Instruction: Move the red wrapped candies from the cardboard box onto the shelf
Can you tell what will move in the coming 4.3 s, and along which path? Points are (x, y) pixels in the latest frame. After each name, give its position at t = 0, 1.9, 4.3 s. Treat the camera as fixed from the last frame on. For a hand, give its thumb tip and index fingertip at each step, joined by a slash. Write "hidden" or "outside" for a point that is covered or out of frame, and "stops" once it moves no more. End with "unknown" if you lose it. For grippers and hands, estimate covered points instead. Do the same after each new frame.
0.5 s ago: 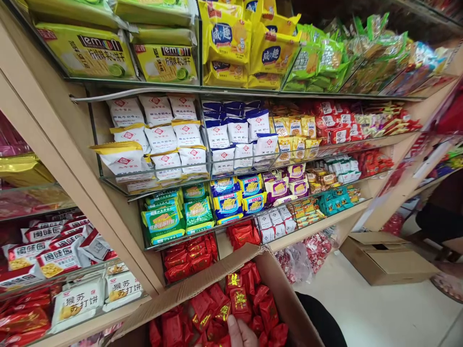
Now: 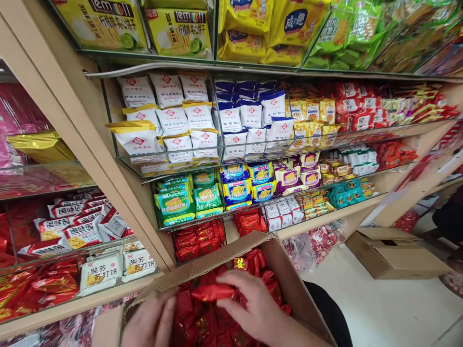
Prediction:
left hand: (166, 296)/(167, 292) (146, 285)/(150, 296) (214, 307)/(207, 284)
right hand: (221, 301)/(214, 284) (191, 220)/(188, 231) (230, 285)/(229, 280)

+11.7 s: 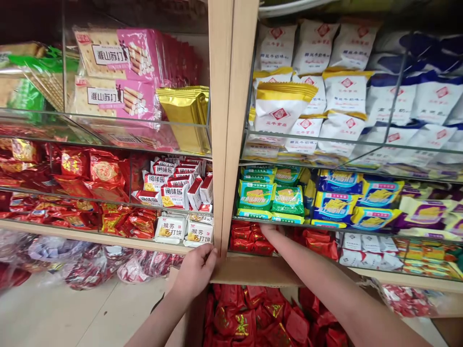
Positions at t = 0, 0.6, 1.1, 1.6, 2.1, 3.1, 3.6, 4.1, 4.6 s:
left hand: (215, 250)/(217, 262) (217, 248)/(216, 261) (217, 250)/(217, 259) (217, 249)/(216, 258) (215, 248)/(214, 254) (295, 325)/(296, 316) outside/(298, 308) unknown

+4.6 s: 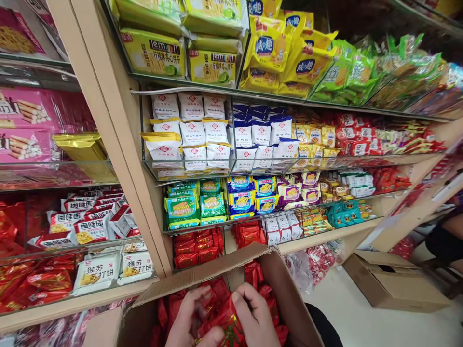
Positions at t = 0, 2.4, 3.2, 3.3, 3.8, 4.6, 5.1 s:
red wrapped candy with gold print: (227, 326) (202, 243) hidden hidden hidden hidden hidden
red wrapped candy with gold print: hidden hidden hidden hidden (247, 299) (224, 316) (231, 299)
left hand: (218, 324)/(213, 298) (165, 279)/(163, 286) unknown
right hand: (233, 293)/(236, 311) (205, 239)/(208, 234) (270, 304)/(258, 291) (273, 310)/(261, 296) (256, 304)/(250, 288) (240, 297)/(237, 316) (231, 307)/(226, 299)

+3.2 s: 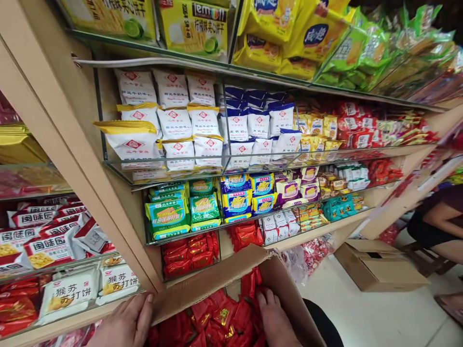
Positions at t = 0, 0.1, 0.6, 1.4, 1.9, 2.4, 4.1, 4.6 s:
red wrapped candy with gold print: hidden hidden (250, 322) (223, 345) (231, 324) (204, 248) hidden hidden
right hand: (272, 311)/(258, 296) (275, 318)/(261, 301) (260, 329)/(252, 306) (241, 319)/(239, 342) (231, 337)/(225, 323) (210, 253)/(210, 249) unknown

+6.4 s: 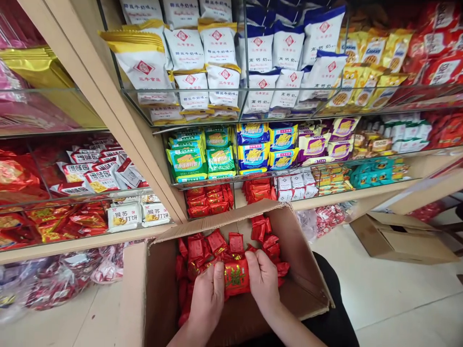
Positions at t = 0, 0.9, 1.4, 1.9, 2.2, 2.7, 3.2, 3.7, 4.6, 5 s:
red wrapped candy with gold print: (235, 276) (226, 201) (225, 192) hidden hidden hidden hidden hidden hidden hidden
left hand: (221, 264)/(223, 285) (173, 221)/(175, 226) (175, 224)/(175, 229) (175, 224)/(175, 229) (176, 225)/(176, 228) (176, 224)/(176, 229) (176, 224)/(176, 228) (176, 223)/(176, 227) (223, 263)/(226, 257) (219, 264)/(224, 273)
right hand: (247, 255)/(252, 272) (232, 209)/(224, 210) (219, 205)/(222, 191) (219, 197)/(222, 194) (222, 197)/(222, 195) (224, 205)/(222, 197) (223, 202)/(224, 200) (231, 265)/(224, 249) (243, 253)/(236, 254) (249, 249)/(239, 263)

